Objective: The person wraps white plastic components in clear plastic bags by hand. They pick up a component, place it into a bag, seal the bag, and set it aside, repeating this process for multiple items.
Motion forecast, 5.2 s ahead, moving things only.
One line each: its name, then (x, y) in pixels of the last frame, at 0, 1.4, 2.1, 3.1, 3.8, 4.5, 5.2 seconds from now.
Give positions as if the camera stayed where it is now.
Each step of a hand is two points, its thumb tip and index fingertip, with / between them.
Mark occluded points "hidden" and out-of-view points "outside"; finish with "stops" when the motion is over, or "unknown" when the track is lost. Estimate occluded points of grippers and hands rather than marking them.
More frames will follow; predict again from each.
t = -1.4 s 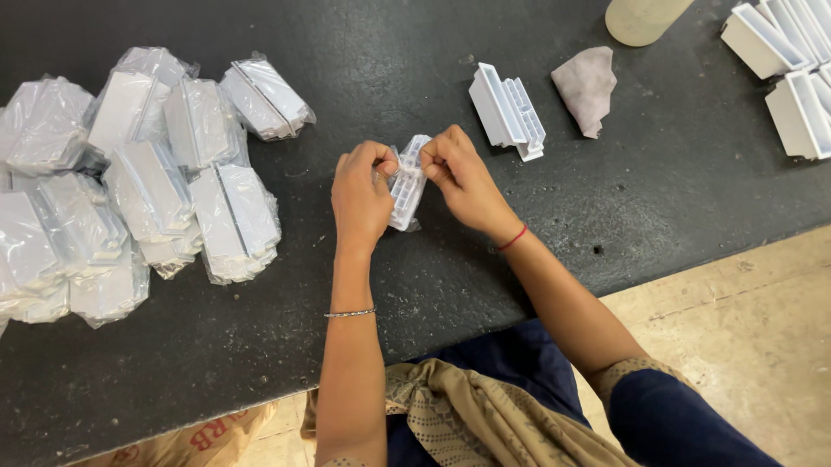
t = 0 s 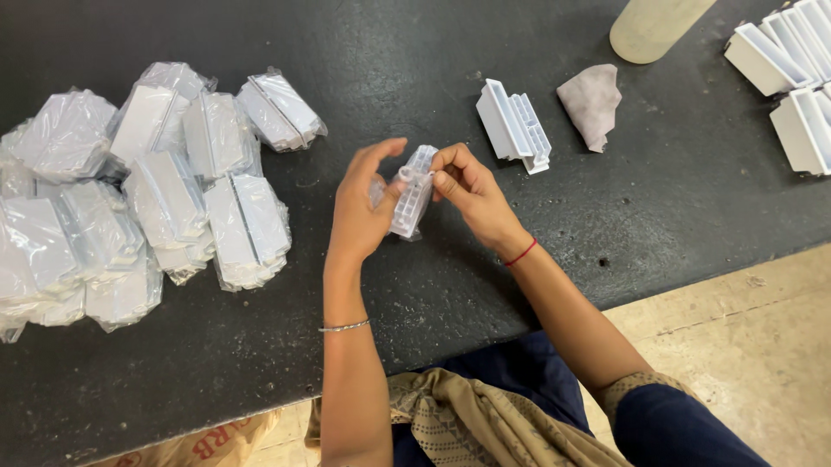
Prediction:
clear plastic bag: (412, 192) (422, 194) (423, 190) (416, 177) (407, 171) (395, 177) (438, 220)
white plastic component: (418, 195) (429, 197) (423, 184) (416, 177) (405, 173) (396, 182) (425, 221)
white plastic component: (405, 191) (418, 205) (419, 197) (418, 193) (408, 187) (397, 195) (405, 206)
crumpled clear plastic wad: (378, 192) (385, 188) (362, 214) hidden hidden hidden (351, 185)
left hand: (407, 183)/(400, 155) (415, 175)/(407, 167) (370, 162)/(382, 148) (383, 158)/(380, 160) (380, 158)/(370, 158) (383, 157)/(382, 152) (378, 160)/(370, 163)
right hand: (435, 177)/(433, 175) (425, 182)/(427, 166) (440, 174)/(441, 174) (446, 161)/(455, 159) (455, 154)/(460, 151) (418, 164)/(399, 158) (454, 244)/(453, 203)

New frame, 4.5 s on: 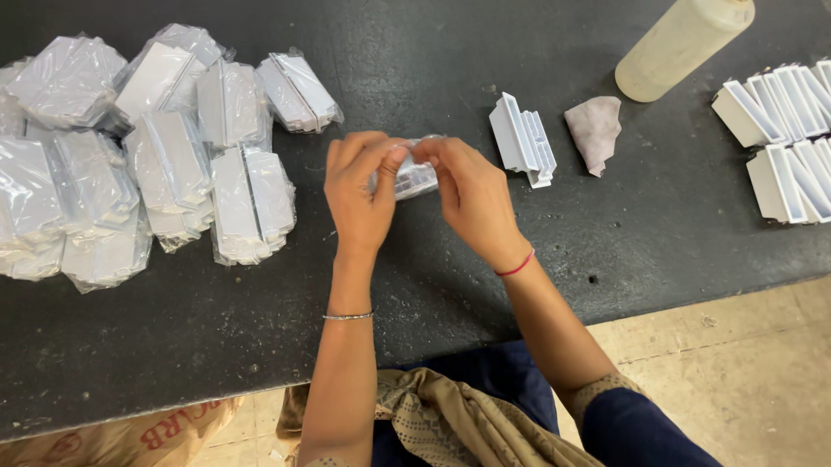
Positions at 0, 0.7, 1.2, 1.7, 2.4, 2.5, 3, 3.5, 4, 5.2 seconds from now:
clear plastic bag: (414, 169) (444, 220) (447, 224) (456, 208) (457, 198) (458, 197) (454, 175) (389, 111) (395, 109) (453, 139)
white plastic component: (414, 174) (431, 219) (439, 219) (455, 211) (456, 197) (458, 196) (479, 175) (487, 168) (484, 157) (547, 135)
white plastic component: (414, 187) (413, 202) (416, 208) (424, 200) (426, 190) (428, 189) (428, 161) (346, 122) (354, 121) (418, 138)
crumpled clear plastic wad: hidden (363, 173) (382, 182) (400, 190) (396, 185) (397, 188) (390, 226) (348, 200) (357, 200) (395, 212)
left hand: (405, 148)/(404, 143) (394, 152)/(385, 155) (426, 198)/(400, 190) (440, 190)/(428, 169) (433, 169)/(427, 151) (437, 176)/(427, 155) (426, 184)/(414, 150) (340, 139)/(342, 134) (346, 138)/(351, 134) (397, 154)/(398, 143)
right hand: (439, 160)/(423, 150) (457, 244)/(461, 204) (452, 237)/(452, 228) (459, 219)/(462, 203) (440, 233)/(438, 212) (446, 226)/(442, 209) (496, 192)/(484, 186) (499, 177)/(503, 171) (483, 191)/(492, 171) (463, 164)/(457, 150)

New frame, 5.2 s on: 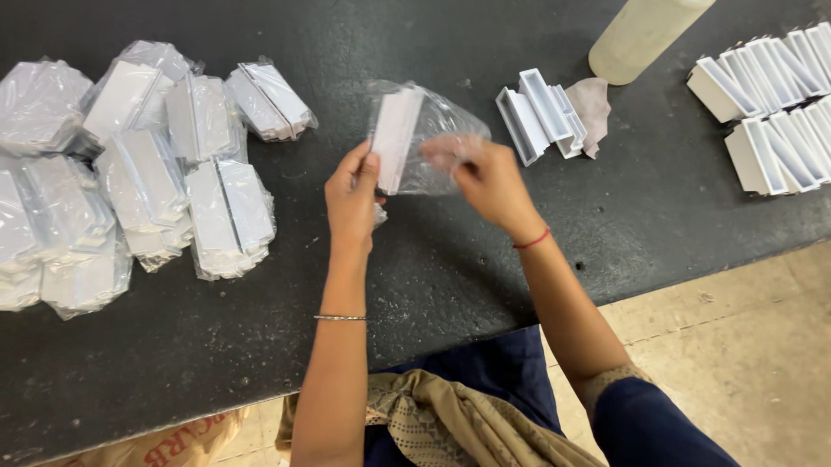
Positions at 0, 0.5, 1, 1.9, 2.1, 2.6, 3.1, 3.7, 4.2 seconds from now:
clear plastic bag: (428, 136) (436, 162) (434, 155) (422, 195) (426, 201) (427, 200) (421, 201) (435, 192) (412, 191)
white plastic component: (395, 137) (414, 155) (418, 153) (392, 194) (398, 204) (402, 206) (400, 205) (406, 189) (388, 191)
crumpled clear plastic wad: (378, 214) (382, 215) (376, 215) (364, 217) (364, 220) (370, 219) (342, 183) hidden hidden
left hand: (375, 155)/(376, 144) (384, 159)/(382, 168) (385, 158)/(376, 165) (376, 155)/(376, 150) (383, 163)/(383, 161) (379, 167)/(373, 171) (363, 158)/(354, 163) (386, 168)/(386, 161) (358, 154)/(355, 157)
right hand: (440, 161)/(433, 147) (409, 181)/(413, 164) (423, 168)/(423, 149) (402, 218)/(404, 159) (401, 202)/(400, 168) (401, 209)/(397, 168) (400, 209)/(392, 167) (406, 202)/(409, 161) (401, 222)/(401, 180)

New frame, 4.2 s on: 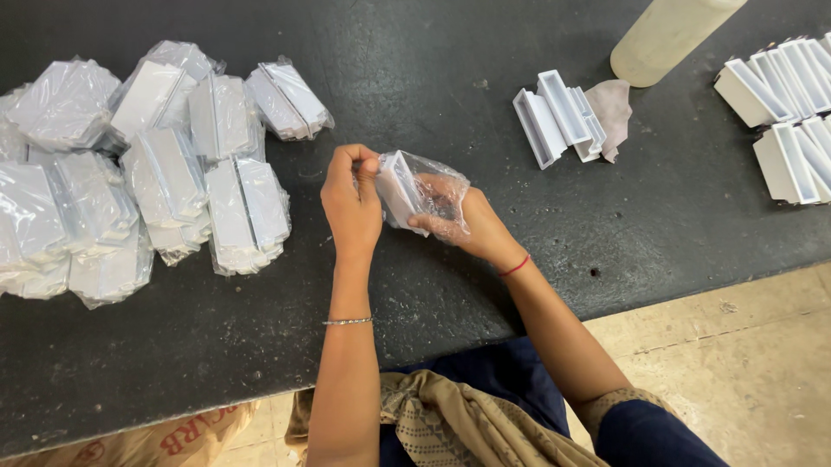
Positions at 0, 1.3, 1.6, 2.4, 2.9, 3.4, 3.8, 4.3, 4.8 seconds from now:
clear plastic bag: (426, 192) (369, 160) (368, 175) (400, 185) (414, 182) (424, 150) (478, 138) (467, 175) (483, 153)
white plastic component: (401, 192) (424, 185) (475, 165) (529, 127) stops
bagged pack of white components: (247, 208) (247, 208) (247, 208) (247, 208) (247, 208) (247, 208) (247, 208) (274, 186) (421, 156)
crumpled clear plastic wad: hidden (352, 208) (339, 209) (371, 206) hidden hidden hidden hidden hidden
left hand: (373, 155)/(370, 158) (320, 151)/(334, 167) (311, 159)/(315, 170) (348, 156)/(345, 173) (378, 148)/(351, 136) (381, 159)/(428, 144) (348, 202)/(307, 183) (302, 198)/(252, 175) (410, 158)/(413, 142)
right hand: (414, 223)/(415, 181) (447, 200)/(433, 202) (484, 186)/(491, 167) (422, 233)/(426, 145) (439, 178)/(443, 167) (399, 200)/(383, 169) (474, 116)/(473, 136) (450, 129)/(472, 163) (454, 149)/(453, 129)

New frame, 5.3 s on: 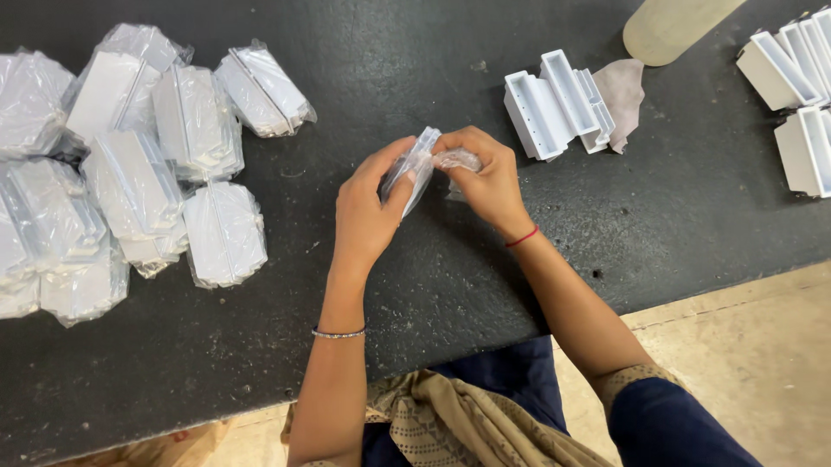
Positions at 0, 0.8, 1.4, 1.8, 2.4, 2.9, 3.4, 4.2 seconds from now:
clear plastic bag: (457, 166) (446, 174) (428, 175) (431, 165) (421, 176) (446, 170) (457, 168) (451, 176)
left hand: (408, 174)/(408, 140) (414, 173)/(422, 154) (414, 176)/(415, 159) (413, 174)/(414, 160) (410, 180)/(409, 159) (413, 175)/(412, 153) (410, 167)/(403, 157) (403, 169)/(400, 165)
right hand: (441, 163)/(438, 150) (438, 177)/(437, 152) (419, 179)/(429, 158) (418, 170)/(426, 153) (415, 181)/(424, 157) (436, 160)/(425, 153) (438, 163)/(433, 149) (434, 173)/(432, 166)

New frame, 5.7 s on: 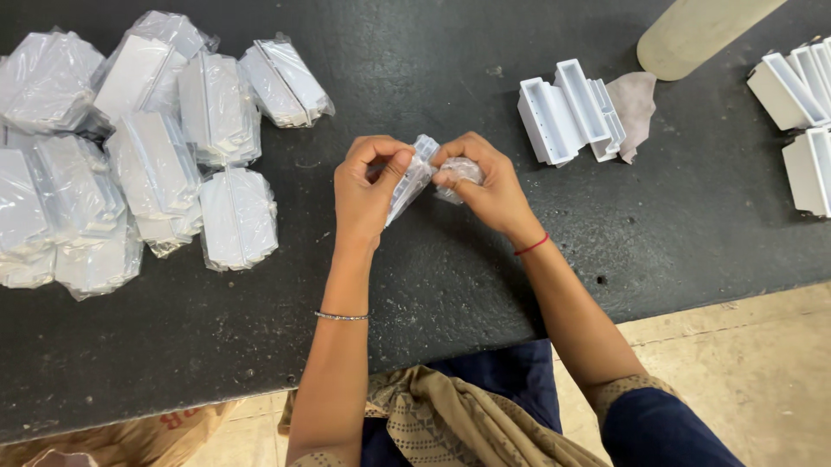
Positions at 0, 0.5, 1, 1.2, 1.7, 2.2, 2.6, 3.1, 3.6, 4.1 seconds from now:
clear plastic bag: (457, 178) (457, 176) (470, 164) (472, 163) (469, 169) (454, 191) (463, 177) (474, 169) (437, 177) (477, 168)
bagged pack of white components: (410, 179) (417, 192) (411, 176) (412, 182) (424, 202) (399, 200) (415, 208) (363, 191) (372, 183) (388, 152)
left hand: (410, 155)/(410, 155) (419, 173)/(424, 157) (391, 155)/(381, 149) (395, 153)/(390, 149) (429, 182)/(413, 160) (415, 156)/(410, 153) (450, 196)/(428, 141) (395, 192)/(393, 152) (402, 191)/(392, 180) (359, 150)/(353, 152)
right hand: (438, 182)/(439, 165) (459, 181)/(439, 166) (449, 169)/(452, 160) (447, 162)/(448, 151) (438, 175)/(441, 166) (425, 201)/(432, 183) (448, 181)/(445, 168) (451, 164)/(452, 153) (418, 175)/(420, 167) (455, 156)/(456, 159)

